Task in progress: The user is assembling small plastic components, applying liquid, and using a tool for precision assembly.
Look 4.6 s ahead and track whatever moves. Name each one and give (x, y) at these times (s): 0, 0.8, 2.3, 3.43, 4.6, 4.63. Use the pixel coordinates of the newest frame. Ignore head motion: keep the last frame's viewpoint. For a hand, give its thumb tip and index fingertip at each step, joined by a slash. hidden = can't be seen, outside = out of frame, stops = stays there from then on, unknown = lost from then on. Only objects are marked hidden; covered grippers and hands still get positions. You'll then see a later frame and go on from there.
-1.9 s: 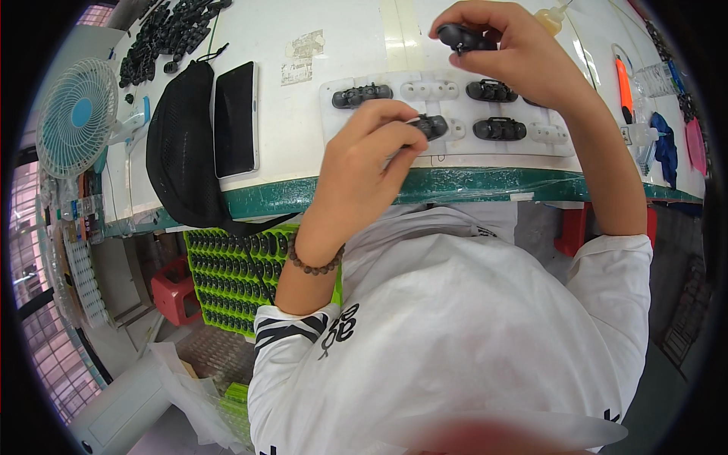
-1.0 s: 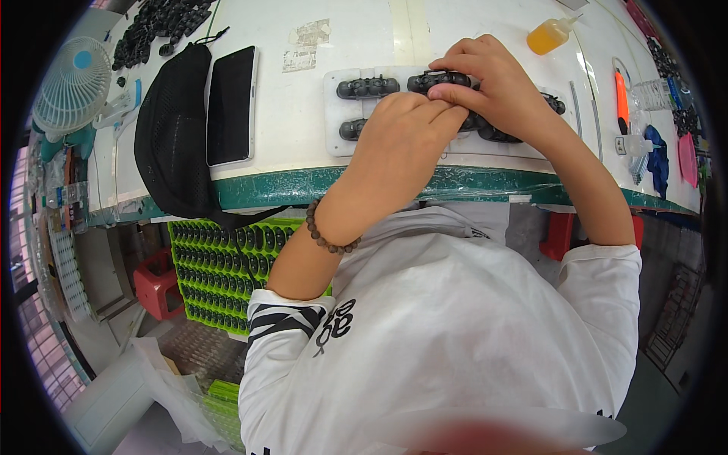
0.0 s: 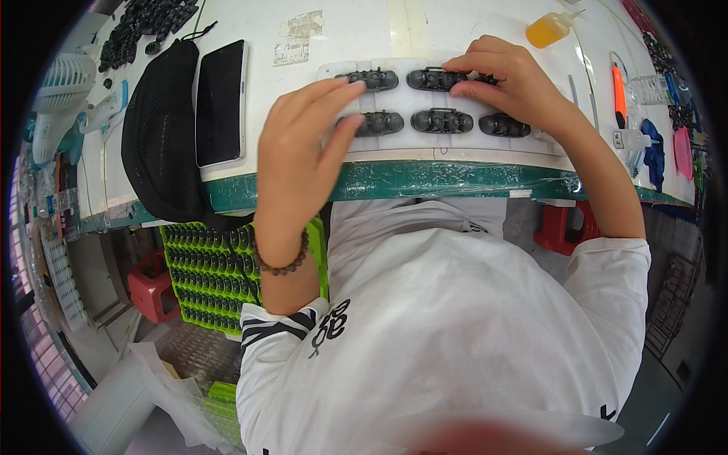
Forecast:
black oval plastic part: (369, 81) (390, 39) (368, 81) stops
black oval plastic part: (373, 124) (394, 122) (351, 128) (373, 121) stops
left hand: (356, 122)/(363, 88) (383, 137)/(401, 108) (354, 144)/(342, 120) outside outside outside
right hand: (463, 94)/(449, 67) (377, 71)/(352, 42) (404, 132)/(397, 108) (583, 168)/(584, 160) (574, 161)/(576, 154) (575, 161)/(577, 153)

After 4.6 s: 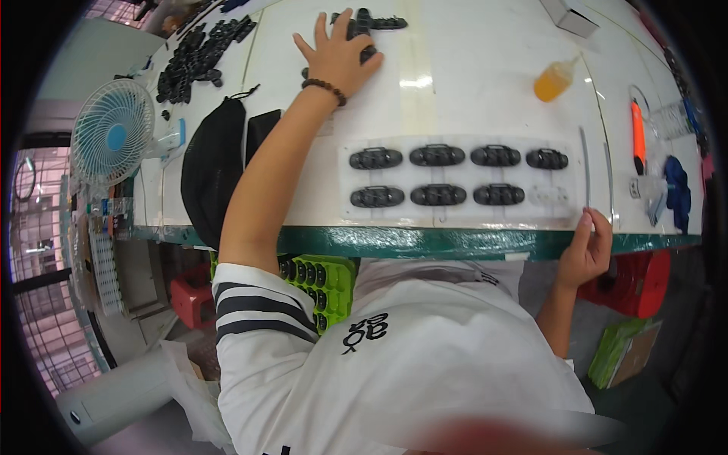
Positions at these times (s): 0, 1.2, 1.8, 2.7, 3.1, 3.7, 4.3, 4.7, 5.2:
black oval plastic part: hidden (456, 266) (483, 311) (547, 194) stops
left hand: (377, 57)/(367, 45) (454, 283)/(438, 238) (473, 309)/(484, 271) (490, 206)/(508, 184) (455, 220)/(458, 169) (313, 402)/(393, 357) outside (359, 379)/(334, 379) (409, 195)/(352, 141)
right hand: (586, 216)/(588, 208) (475, 276)/(488, 243) (492, 316)/(484, 303) (552, 209)/(551, 184) (537, 245)/(554, 190) (573, 431)/(536, 404) unknown

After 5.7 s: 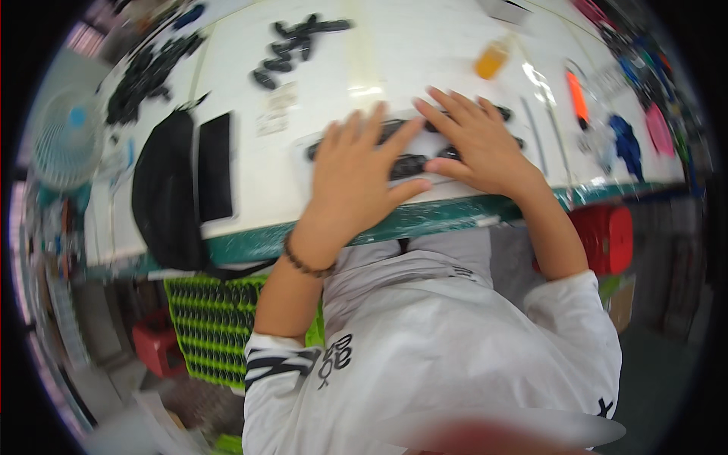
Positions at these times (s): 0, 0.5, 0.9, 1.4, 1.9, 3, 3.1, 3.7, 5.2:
white plastic jig tray: (419, 146) (416, 145) (415, 149) (415, 149) (408, 155) (419, 174) (419, 175) (423, 168) (426, 159)
clear needle-tip squeeze bottle: (594, 141) (594, 141) (594, 141) (603, 136) (467, 57) (411, 110) (414, 110) (441, 95) (532, 97)
thin metal rod tool: (533, 134) (538, 123) (542, 151) (542, 151) hidden hidden hidden hidden hidden
left hand: (422, 183)/(416, 122) (331, 190)/(300, 142) (332, 204)/(293, 143) (328, 198)/(295, 145) (322, 193)/(312, 160) (343, 217)/(323, 165) (343, 217)/(323, 165) (340, 214)/(323, 165) (326, 215)/(311, 165)
right hand: (426, 164)/(419, 107) (542, 157)/(542, 147) (566, 116)/(556, 110) (602, 143)/(595, 120) (558, 53)/(494, 44) (474, 97)/(435, 71) (475, 96)/(439, 70) (496, 94)/(459, 62) (570, 106)/(537, 80)

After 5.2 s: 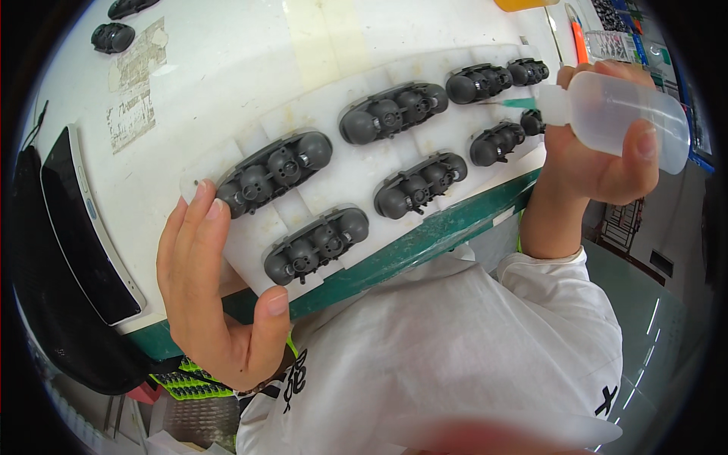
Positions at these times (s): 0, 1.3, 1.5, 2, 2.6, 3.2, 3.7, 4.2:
white plastic jig tray: (412, 146) (404, 143) (410, 138) (411, 140) (409, 136) (436, 115) (441, 109) (448, 107)
clear needle-tip squeeze bottle: (620, 117) (599, 92) (613, 95) (610, 92) (609, 90) (645, 165) (541, 189) (574, 180)
left hand: (271, 285)/(214, 202) (247, 280)/(192, 203) (251, 280)/(195, 201) (241, 271)/(188, 197) (238, 268)/(188, 195) (313, 239)/(264, 177) (301, 245)/(308, 192) (330, 230)/(316, 191)
right hand: (644, 140)/(607, 73) (612, 90)/(601, 62) (618, 92)/(625, 69) (598, 71)/(612, 72) (601, 77)/(617, 76) (672, 210)/(647, 121) (547, 227)/(479, 112) (591, 197)/(551, 99)

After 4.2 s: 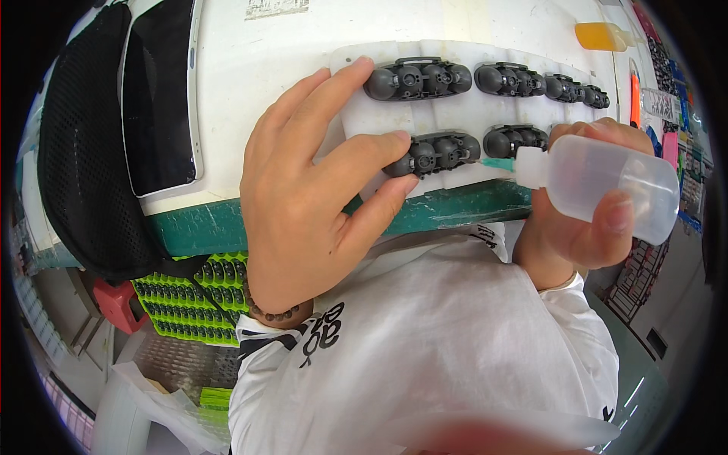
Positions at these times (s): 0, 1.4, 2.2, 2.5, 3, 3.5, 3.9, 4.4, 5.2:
white plastic jig tray: (506, 111) (504, 109) (497, 111) (489, 111) (481, 112) (474, 111) (466, 112) (462, 113) (457, 104)
clear needle-tip squeeze bottle: (603, 184) (632, 183) (635, 184) (632, 177) (639, 181) (644, 188) (641, 180) (644, 189) (670, 162)
left hand: (384, 181)/(386, 138) (364, 190)/(361, 143) (363, 183)/(323, 103) (349, 180)/(305, 98) (343, 174)/(300, 96) (341, 177)/(290, 99) (337, 175)/(287, 94) (330, 179)/(283, 99) (317, 166)/(281, 91)
right hand: (616, 195)/(593, 117) (643, 192)/(626, 136) (647, 189)/(636, 151) (639, 175)/(639, 153) (643, 180)/(642, 158) (654, 188)/(647, 162) (646, 171)/(642, 171) (651, 186)/(645, 182) (677, 204)/(676, 154)

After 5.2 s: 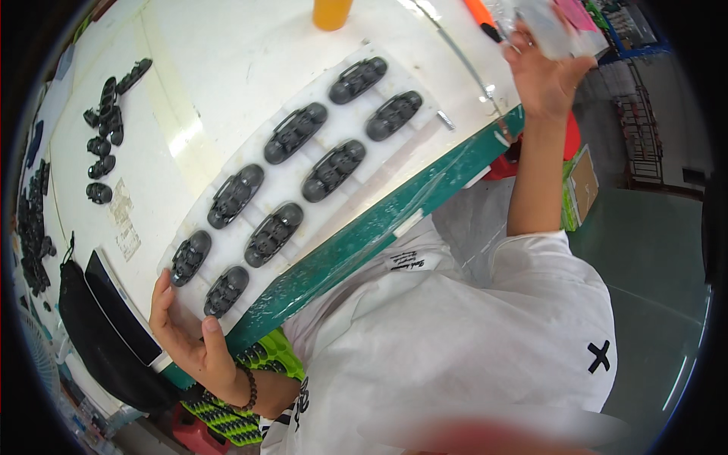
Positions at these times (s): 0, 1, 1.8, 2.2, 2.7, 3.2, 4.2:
white plastic jig tray: (279, 193) (269, 172) (245, 222) (238, 230) (245, 226) (250, 218) (265, 235)
clear needle-tip squeeze bottle: (544, 27) (456, 11) hidden hidden hidden hidden hidden
thin metal rod tool: (441, 116) (433, 85) (179, 271) (135, 317) (132, 295) (137, 288) (144, 259)
left hand: (205, 315)/(165, 286) (191, 301)/(153, 274) (231, 282)/(196, 265) (267, 279)/(208, 254) (296, 276)/(214, 253) (289, 251)/(210, 243) (267, 266)/(181, 227)
right hand: (590, 66)/(548, 9) (449, 101)/(433, 70) (251, 183)/(162, 161) (181, 258)/(167, 255) (193, 250)/(181, 241) (190, 238)/(176, 232) (177, 223)/(159, 217)

